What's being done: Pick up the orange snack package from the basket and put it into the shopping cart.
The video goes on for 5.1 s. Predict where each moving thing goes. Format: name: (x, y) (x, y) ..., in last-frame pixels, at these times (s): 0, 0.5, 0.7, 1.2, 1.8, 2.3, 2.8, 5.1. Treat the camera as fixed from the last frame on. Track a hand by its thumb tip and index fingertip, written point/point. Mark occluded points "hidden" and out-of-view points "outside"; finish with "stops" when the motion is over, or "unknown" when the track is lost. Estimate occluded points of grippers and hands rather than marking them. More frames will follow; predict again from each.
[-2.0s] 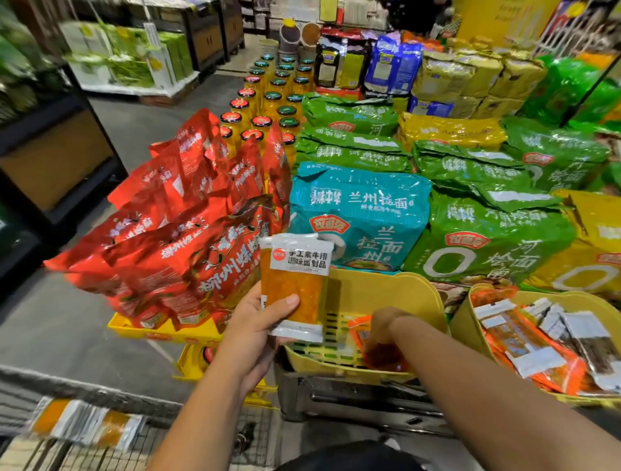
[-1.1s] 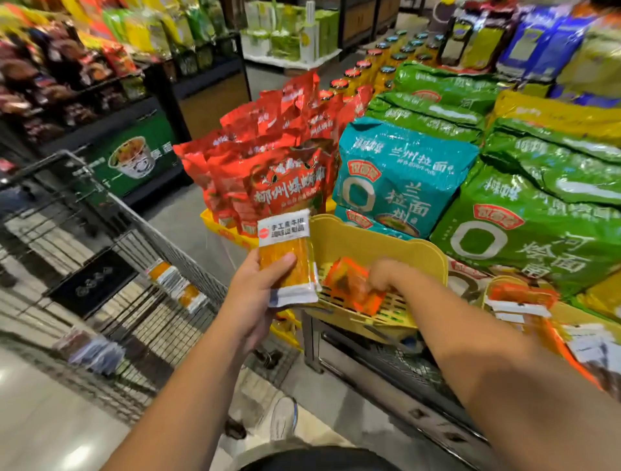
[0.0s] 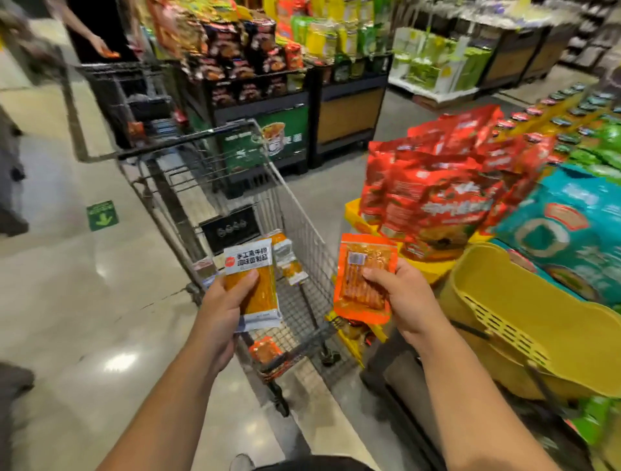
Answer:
white-edged yellow snack packet: (252, 286) (169, 281) (184, 278) (204, 279) (204, 287) (204, 285) (210, 275) (281, 258)
orange snack packet: (365, 278) (257, 269) (259, 272) (268, 309) (258, 346) (263, 356) (258, 361) (258, 361)
left hand: (254, 271)/(254, 263) (182, 275)/(183, 270) (193, 274)/(193, 272) (207, 282)/(197, 285) (210, 293)/(198, 291) (210, 292)/(198, 288) (216, 281)/(202, 281) (202, 283)/(191, 280)
right hand: (362, 272)/(360, 261) (254, 257)/(251, 256) (254, 261)/(256, 264) (260, 295)/(263, 293) (258, 331)/(253, 329) (271, 341)/(251, 336) (259, 297)/(262, 304) (282, 263)/(283, 274)

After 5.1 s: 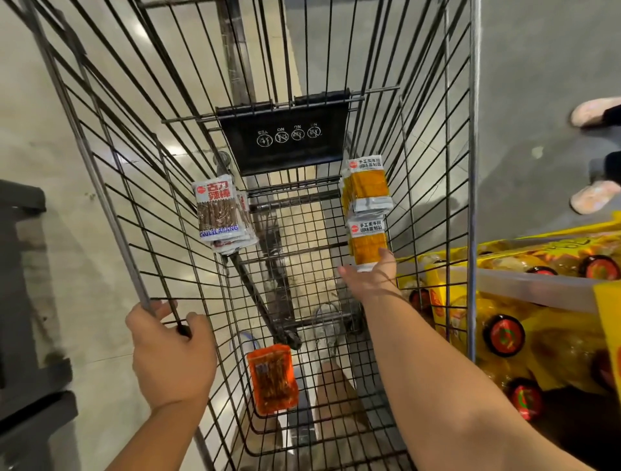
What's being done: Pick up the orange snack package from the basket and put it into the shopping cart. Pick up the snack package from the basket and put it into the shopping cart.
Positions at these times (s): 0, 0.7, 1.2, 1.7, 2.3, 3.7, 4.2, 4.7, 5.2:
left hand: (190, 313)/(165, 307) (185, 321)/(156, 308) (193, 371)/(135, 303) outside unknown
right hand: (366, 246)/(359, 256) (348, 316)/(362, 300) outside/(360, 446) unknown

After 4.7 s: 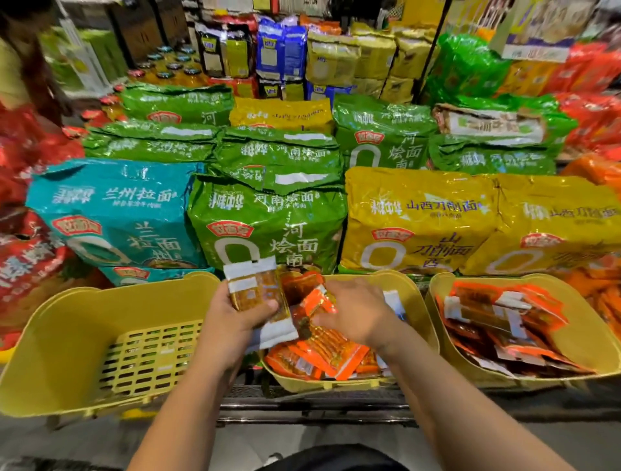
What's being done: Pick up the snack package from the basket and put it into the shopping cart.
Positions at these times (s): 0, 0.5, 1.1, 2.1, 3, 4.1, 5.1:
bunch of white-edged yellow snack packets: (260, 303) (234, 296) (254, 280) (231, 292) (238, 311) outside hidden
bunch of orange snack packets: (330, 340) (334, 322) (324, 333) (312, 309) (337, 286) (345, 398) hidden
left hand: (276, 305)/(263, 282) (252, 299)/(239, 276) (265, 278)/(257, 258) (246, 283)/(242, 261) (254, 299)/(245, 275) (242, 451)/(217, 428) unknown
right hand: (314, 316)/(328, 287) (324, 308)/(329, 296) (366, 250)/(370, 243) (315, 337)/(329, 282) (335, 282)/(333, 266) (327, 396)/(300, 369) outside

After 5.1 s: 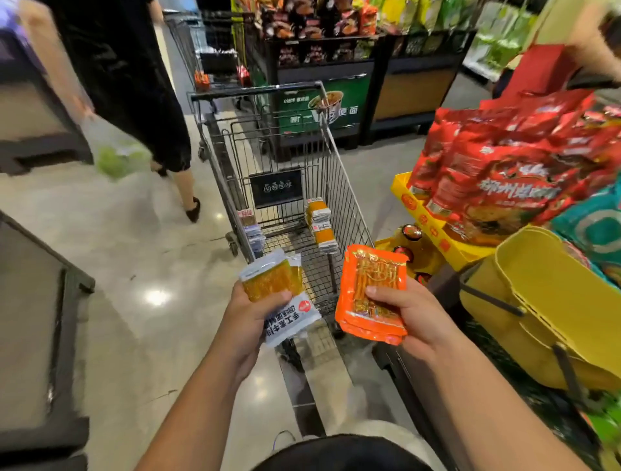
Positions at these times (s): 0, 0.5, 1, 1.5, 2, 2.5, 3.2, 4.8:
bunch of white-edged yellow snack packets: (278, 296) (249, 238) (245, 234) (248, 240) (246, 241) (246, 240) (281, 235) (327, 237)
bunch of orange snack packets: (373, 293) (325, 226) (308, 243) (298, 287) (283, 303) (284, 308) stops
left hand: (292, 295)/(271, 269) (262, 230)/(251, 214) (253, 222)/(237, 219) (254, 230)/(240, 225) (253, 232)/(239, 226) (254, 231)/(239, 226) (287, 225)/(275, 224) (241, 218)/(234, 219)
right hand: (363, 295)/(363, 271) (322, 228)/(321, 198) (305, 236)/(308, 228) (297, 283)/(292, 275) (284, 294)/(279, 282) (282, 293)/(275, 284) (305, 227)/(297, 238) (317, 234)/(330, 247)

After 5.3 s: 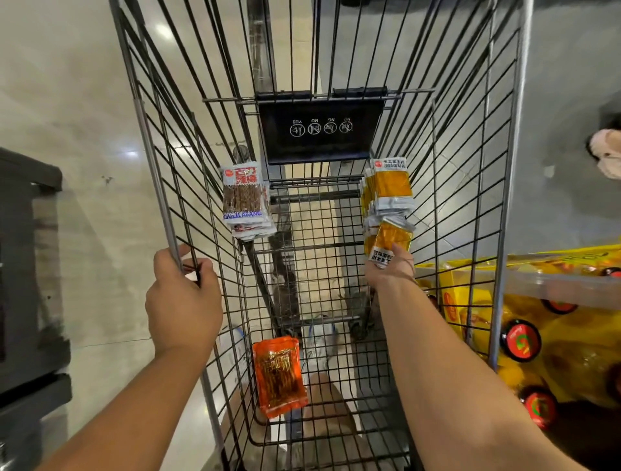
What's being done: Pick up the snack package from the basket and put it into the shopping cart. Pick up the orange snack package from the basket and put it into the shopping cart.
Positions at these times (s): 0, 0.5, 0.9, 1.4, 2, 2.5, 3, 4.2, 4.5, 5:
left hand: (207, 256)/(189, 251) (205, 257)/(189, 252) (206, 257)/(189, 252) (206, 257)/(191, 252) (204, 258)/(190, 254) (199, 258)/(184, 251) (213, 328)/(172, 274) unknown

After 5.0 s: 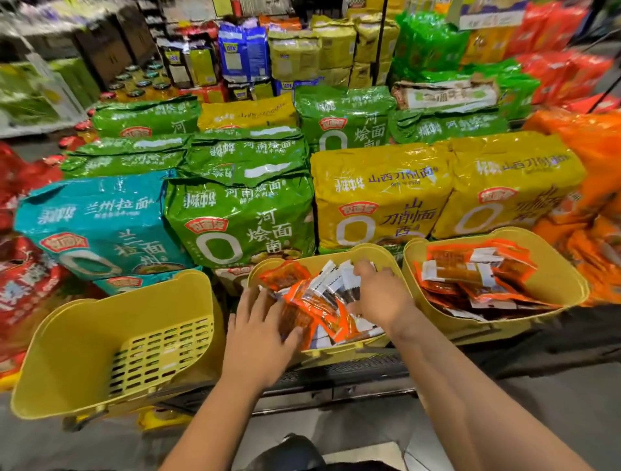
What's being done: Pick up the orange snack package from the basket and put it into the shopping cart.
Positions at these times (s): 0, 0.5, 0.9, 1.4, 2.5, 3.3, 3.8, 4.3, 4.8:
bunch of white-edged brown snack packets: (349, 288) (350, 284) (296, 295) (306, 285) (278, 301) (244, 318) (248, 332) (233, 348) (127, 416)
bunch of orange snack packets: (320, 306) (320, 306) (320, 306) (320, 306) (320, 306) (340, 288) (320, 302) (335, 278) (253, 327)
left hand: (302, 321)/(283, 291) (324, 277)/(327, 280) (297, 284)/(298, 267) (302, 266)/(302, 266) (265, 267)/(280, 265) (251, 304)/(253, 292) (257, 318)/(258, 304) (238, 334)/(239, 322) (134, 403)/(125, 375)
right hand: (346, 307)/(361, 270) (351, 260)/(345, 259) (344, 313)/(358, 271) (328, 273)/(327, 270) (326, 236)/(327, 228) (343, 286)/(351, 237) (318, 317)/(333, 274) (331, 290)/(335, 271) (228, 341)/(225, 310)

